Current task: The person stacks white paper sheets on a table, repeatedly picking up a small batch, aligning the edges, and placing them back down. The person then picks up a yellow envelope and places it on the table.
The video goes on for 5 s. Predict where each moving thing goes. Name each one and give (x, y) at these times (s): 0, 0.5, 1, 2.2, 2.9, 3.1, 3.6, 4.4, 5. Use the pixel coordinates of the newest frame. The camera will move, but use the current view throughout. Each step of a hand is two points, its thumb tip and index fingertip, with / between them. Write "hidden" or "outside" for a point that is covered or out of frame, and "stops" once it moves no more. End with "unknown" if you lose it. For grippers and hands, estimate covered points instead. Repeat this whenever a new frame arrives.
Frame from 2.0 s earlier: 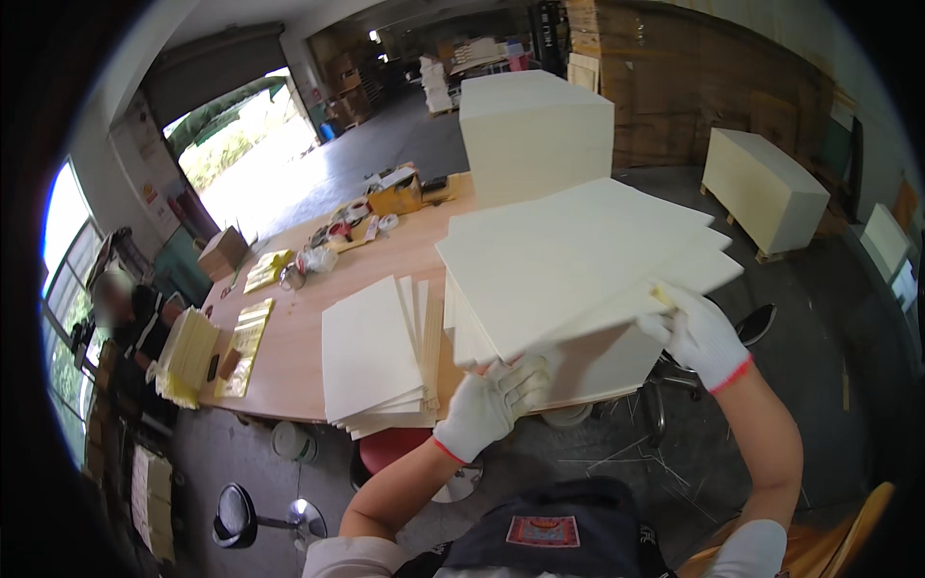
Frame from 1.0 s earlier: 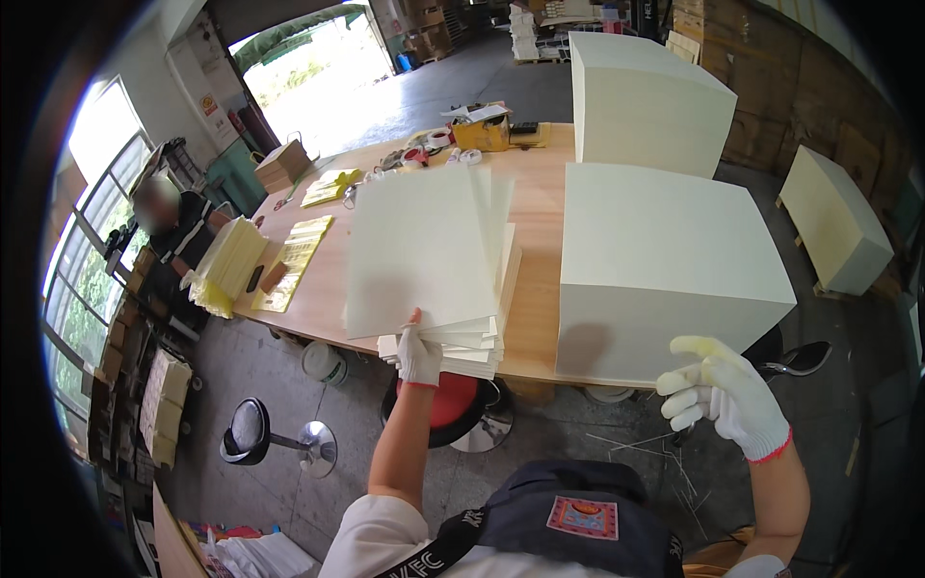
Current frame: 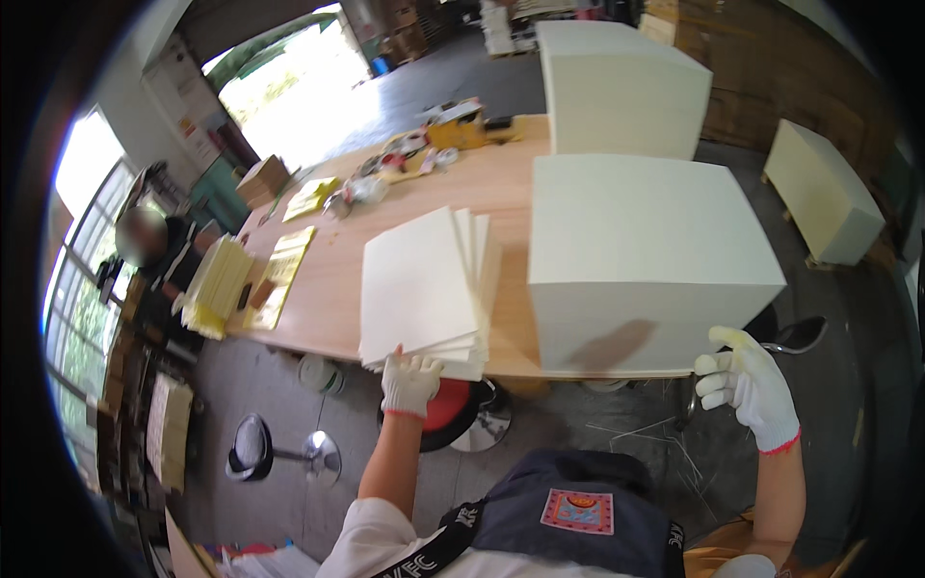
batch of white paper sheets: (646, 221) (646, 221) (649, 205) stops
left hand: (398, 343)/(408, 332) (713, 245)/(727, 232) (722, 253)/(735, 236) (736, 258)/(743, 236) (737, 260)/(741, 242) (736, 246)/(745, 239) (734, 267)/(744, 245) (733, 252)/(741, 231) (736, 257)/(744, 236)
right hand: (741, 340)/(715, 333) (768, 258)/(776, 280) (770, 223)/(766, 245) (779, 231)/(766, 249) (780, 232)/(766, 247) (778, 232)/(765, 248) (778, 233)/(766, 248) (763, 252)/(770, 253) (779, 238)/(763, 246)

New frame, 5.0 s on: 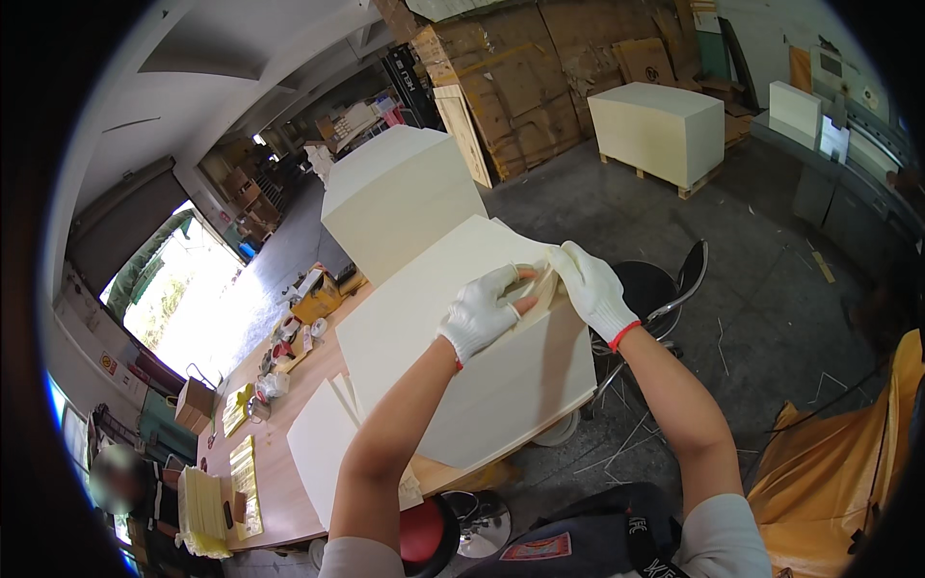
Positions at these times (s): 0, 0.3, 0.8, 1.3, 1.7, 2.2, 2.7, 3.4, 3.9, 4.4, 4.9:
right hand: (555, 249)/(557, 262) (554, 251)/(556, 262) (553, 251)/(556, 263) (555, 250)/(559, 263) (560, 282)/(573, 273) (557, 252)/(567, 272) (559, 254)/(567, 270) (548, 283)/(566, 267) (556, 252)/(553, 258) stops

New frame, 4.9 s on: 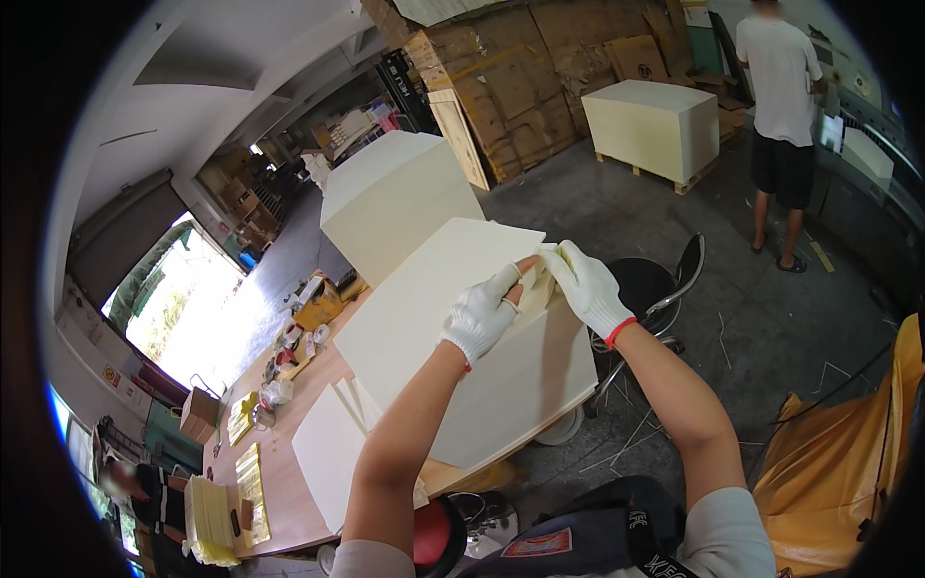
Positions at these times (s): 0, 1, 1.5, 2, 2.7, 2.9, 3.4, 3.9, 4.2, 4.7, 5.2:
batch of white paper sheets: (426, 303) (429, 304) (427, 303) (457, 313) (311, 427) (297, 436) (332, 456) (326, 450) stops
batch of white paper sheets: hidden hidden hidden hidden (458, 315) (458, 315) (458, 315) (458, 315) (458, 315) (441, 306) (437, 310)
left hand: (523, 292)/(528, 273) (536, 307)/(536, 284) (520, 302)/(530, 266) (451, 425)/(471, 408) (340, 498)/(337, 484) (331, 493)/(326, 490) (355, 489)/(355, 489) (354, 515)/(355, 508) (389, 422)/(376, 393) (513, 307)/(511, 290) (523, 302)/(523, 279)
right hand: (550, 252)/(551, 259) (553, 253)/(555, 259) (573, 229)/(562, 231) (518, 310)/(502, 308) (481, 398)/(472, 394) (483, 414)/(474, 413) (507, 406)/(498, 410) (534, 384)/(520, 390) (607, 252)/(600, 259) (534, 281)/(558, 267) (543, 244)/(551, 265)

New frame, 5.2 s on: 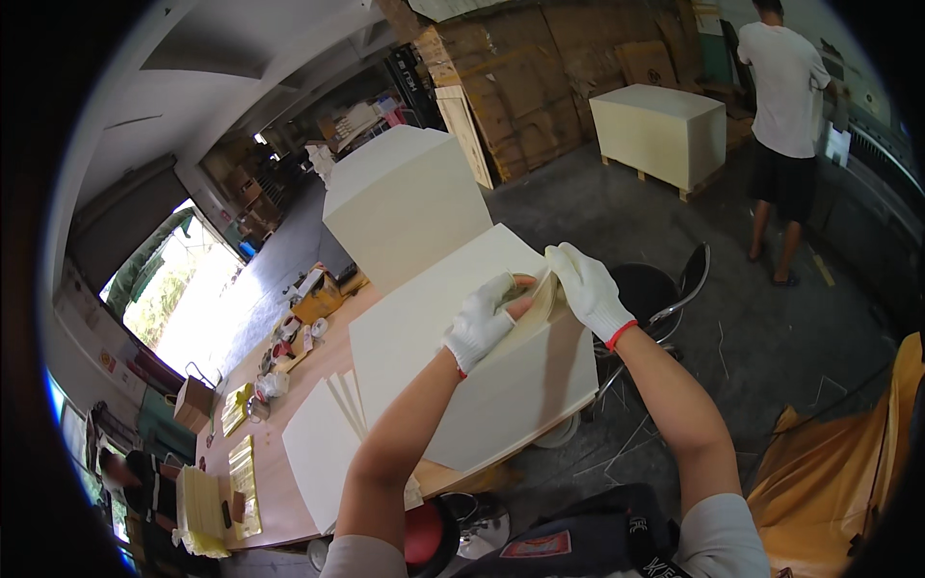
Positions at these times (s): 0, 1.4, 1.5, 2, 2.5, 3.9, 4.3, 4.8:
right hand: (552, 249)/(559, 270) (554, 254)/(559, 269) (554, 255)/(561, 269) (552, 258)/(559, 268) (569, 258)/(579, 271) (560, 263)/(562, 276) stops

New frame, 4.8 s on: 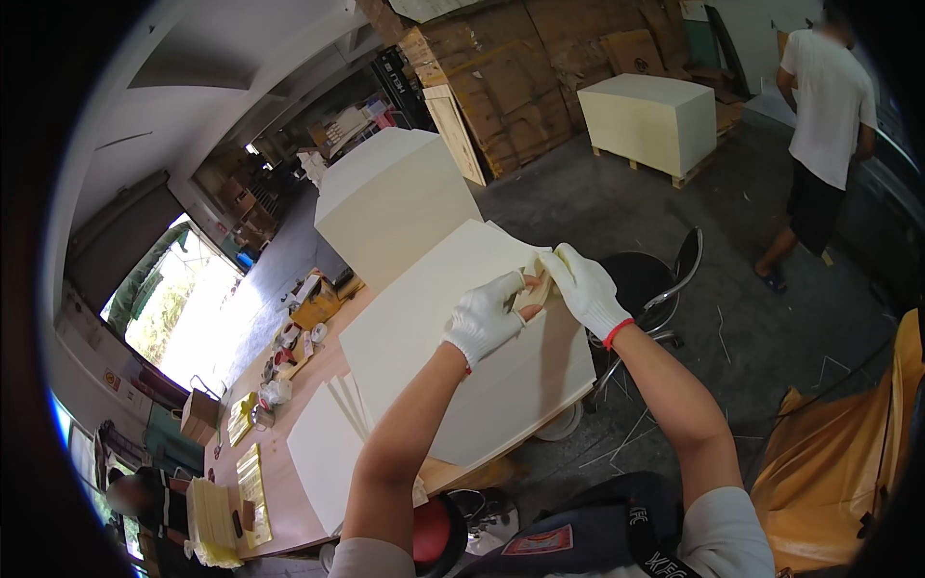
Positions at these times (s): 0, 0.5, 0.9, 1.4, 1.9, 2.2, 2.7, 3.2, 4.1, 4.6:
left hand: (529, 305)/(531, 285) (523, 301)/(539, 278) (524, 305)/(538, 284) (535, 307)/(545, 283) (528, 287)/(529, 269) (526, 305)/(525, 282) (524, 305)/(525, 283) (528, 308)/(530, 285) (521, 304)/(529, 267) (493, 417)/(497, 394)
right hand: (548, 255)/(553, 265) (553, 248)/(557, 269) (552, 277)/(565, 268) (564, 276)/(586, 282) (538, 273)/(553, 268) (546, 256)/(548, 266) (548, 255)/(550, 268) (550, 255)/(552, 267) (548, 255)/(557, 270) (524, 289)/(519, 298)

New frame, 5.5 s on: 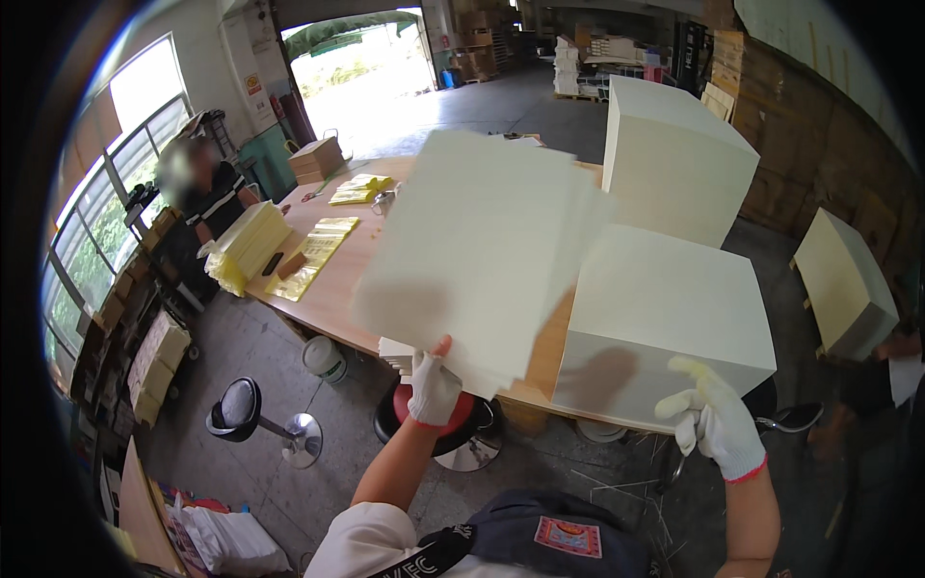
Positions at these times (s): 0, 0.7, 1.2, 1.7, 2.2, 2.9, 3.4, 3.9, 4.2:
batch of white paper sheets: (477, 253) (441, 290) (453, 288) stops
left hand: (446, 338)/(441, 317) (439, 338)/(440, 334) (426, 355)/(430, 339) (721, 327)/(728, 320) (730, 337)/(744, 327) (738, 332)/(748, 321) (737, 338)/(746, 324) (737, 347)/(743, 331) (739, 330)/(753, 326)
right hand: (706, 373)/(675, 365) (711, 401)/(681, 398) (735, 407)/(715, 404) (753, 347)/(763, 366) (776, 315)/(761, 340) (780, 320)/(766, 333) stops

